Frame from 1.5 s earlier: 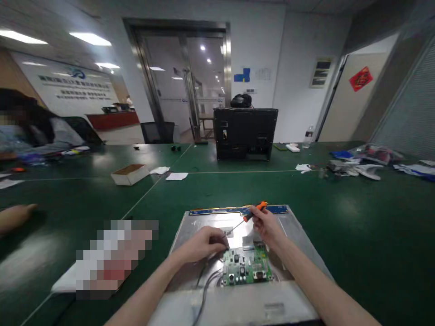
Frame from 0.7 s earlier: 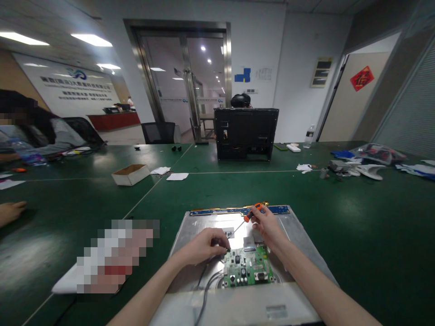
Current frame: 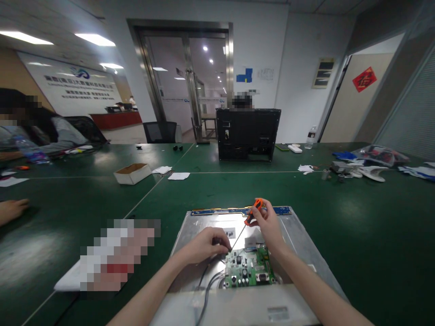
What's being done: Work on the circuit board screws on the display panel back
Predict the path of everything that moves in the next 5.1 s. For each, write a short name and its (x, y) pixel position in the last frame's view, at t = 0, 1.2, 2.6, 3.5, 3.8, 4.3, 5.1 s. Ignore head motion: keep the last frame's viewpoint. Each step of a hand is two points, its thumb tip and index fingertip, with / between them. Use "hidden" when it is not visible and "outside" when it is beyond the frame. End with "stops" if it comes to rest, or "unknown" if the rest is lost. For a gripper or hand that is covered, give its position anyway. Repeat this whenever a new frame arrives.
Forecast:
orange-handled screwdriver: (249, 218) (243, 222) (238, 223) (236, 222) stops
right hand: (252, 205)/(255, 202) (239, 227)/(242, 209) (236, 231)/(241, 204) (234, 232)/(235, 207) stops

